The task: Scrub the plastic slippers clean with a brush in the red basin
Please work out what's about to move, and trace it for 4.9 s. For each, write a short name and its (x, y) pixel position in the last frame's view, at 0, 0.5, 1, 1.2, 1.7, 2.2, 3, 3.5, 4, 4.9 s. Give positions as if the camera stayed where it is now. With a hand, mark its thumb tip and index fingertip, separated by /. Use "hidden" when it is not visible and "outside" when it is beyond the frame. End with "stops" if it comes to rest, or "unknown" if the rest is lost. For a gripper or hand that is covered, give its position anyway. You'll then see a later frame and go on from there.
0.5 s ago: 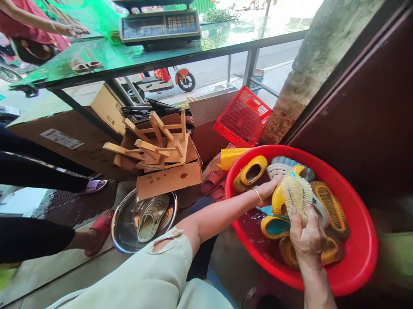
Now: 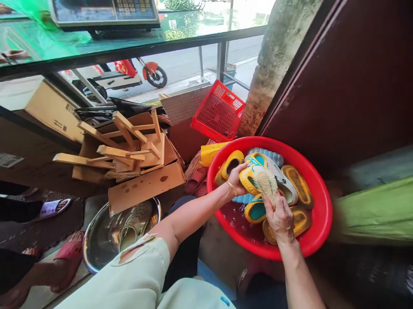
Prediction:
scrub brush with blue handle: (265, 185) (284, 189) (304, 196) (285, 195) (280, 197) (270, 192) (300, 193) (292, 196) (299, 198) (302, 210)
yellow and teal cartoon slipper: (253, 173) (253, 173) (255, 169) (255, 167) (253, 175) (250, 178) (265, 196) stops
light blue cartoon clog: (244, 197) (244, 197) (244, 197) (244, 197) (244, 197) (244, 197) (244, 197) (244, 197) (244, 197) (231, 186)
right hand: (265, 200)/(272, 189) (278, 203)/(286, 194) (298, 203)/(310, 196) (283, 203)/(288, 192) (278, 204)/(287, 194) (270, 199)/(270, 194) (297, 208)/(301, 198) (293, 205)/(295, 196) (303, 214)/(305, 204) (300, 223)/(306, 211)

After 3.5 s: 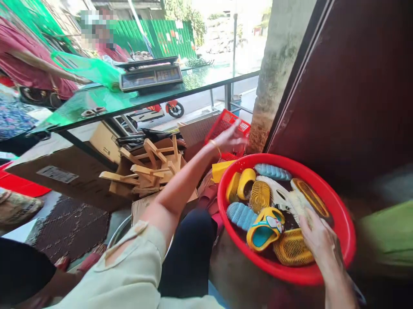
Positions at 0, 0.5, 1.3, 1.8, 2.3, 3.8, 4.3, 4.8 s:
scrub brush with blue handle: (299, 207) (306, 208) (311, 220) (282, 216) (260, 200) (296, 192) (304, 199) (292, 194)
light blue cartoon clog: (242, 215) (242, 215) (239, 199) (258, 185) (261, 186) (260, 196) (264, 199) (267, 204)
right hand: (301, 216)/(303, 207) (312, 224)/(314, 215) (310, 234)/(316, 222) (288, 228)/(288, 218) (266, 215)/(268, 200) (295, 210)/(303, 200) (305, 206)/(306, 202) (280, 206)/(295, 200)

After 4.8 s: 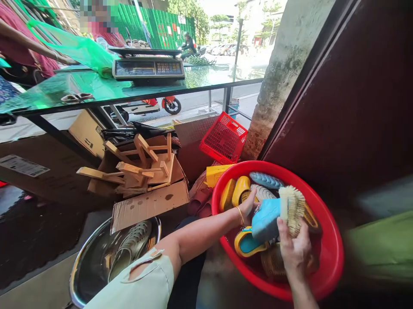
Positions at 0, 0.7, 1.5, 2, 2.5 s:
scrub brush with blue handle: (292, 209) (263, 214) (308, 230) (297, 233) (311, 226)
light blue cartoon clog: (267, 219) (267, 204) (264, 225) (268, 229) (262, 233)
white perforated clog: (263, 194) (263, 194) (263, 194) (263, 194) (288, 209)
left hand: (268, 199)/(275, 213) (261, 195)/(269, 206) (260, 242)/(260, 224) (269, 244)/(268, 229) (276, 218)/(280, 203)
right hand: (280, 222)/(294, 215) (266, 230)/(274, 217) (305, 238)/(311, 230) (294, 242)/(285, 238) (312, 239)/(317, 227)

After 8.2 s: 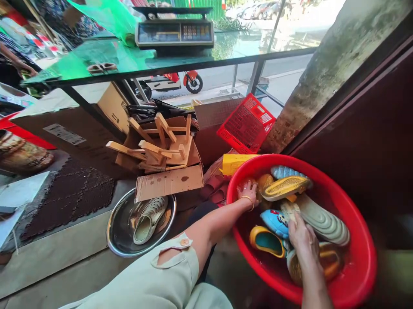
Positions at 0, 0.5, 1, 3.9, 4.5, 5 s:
scrub brush with blue handle: (290, 211) (306, 216) (308, 222) (284, 228) (348, 228) (338, 218)
yellow clog with green decoration: (263, 189) (258, 198) (276, 208) hidden (315, 200) (307, 211)
left hand: (260, 205)/(259, 186) (264, 198)/(258, 192) (280, 205)/(285, 202) unknown
right hand: (292, 220)/(296, 214) (307, 230)/(317, 223) (306, 236)/(321, 223) (293, 243)/(294, 226) (337, 237)/(353, 234) (309, 223)/(329, 218)

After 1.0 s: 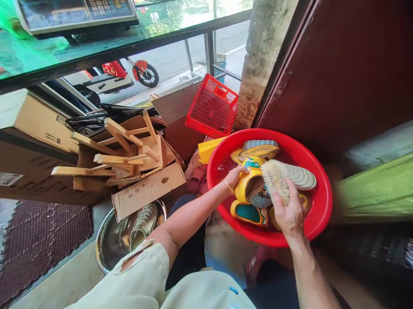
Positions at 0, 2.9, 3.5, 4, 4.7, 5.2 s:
scrub brush with blue handle: (276, 181) (260, 193) (304, 175) (295, 170) (291, 167) (262, 177)
yellow clog with green decoration: (249, 179) hidden (275, 161) (271, 172) (271, 166) (215, 157)
right hand: (275, 193)/(285, 178) (269, 203)/(267, 188) (296, 185)/(309, 178) (274, 182)/(290, 172) (279, 181)/(277, 177) (260, 189)/(268, 185)

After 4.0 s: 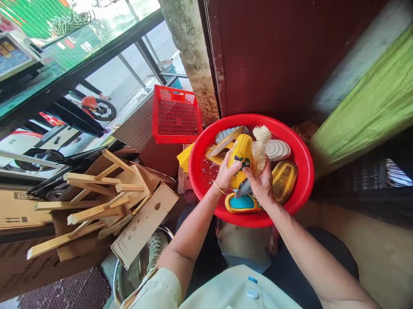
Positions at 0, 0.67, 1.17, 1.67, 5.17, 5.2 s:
scrub brush with blue handle: (260, 147) (257, 145) (242, 164) (254, 166) (239, 160) (237, 161)
light blue cartoon clog: (245, 186) (245, 186) (245, 186) (245, 186) (213, 150) (213, 151)
yellow clog with green decoration: (240, 159) (230, 161) (168, 183) (202, 163) (210, 202) (210, 202)
left hand: (240, 162)/(237, 151) (242, 158)/(232, 146) (177, 155)/(184, 154) (218, 154)/(204, 147) (202, 147)/(221, 147) (202, 147)/(221, 147)
right hand: (245, 168)/(258, 150) (250, 164)/(251, 159) (245, 175)/(251, 168) (258, 179)/(261, 175) (245, 172)/(246, 161) (244, 174)/(245, 161)

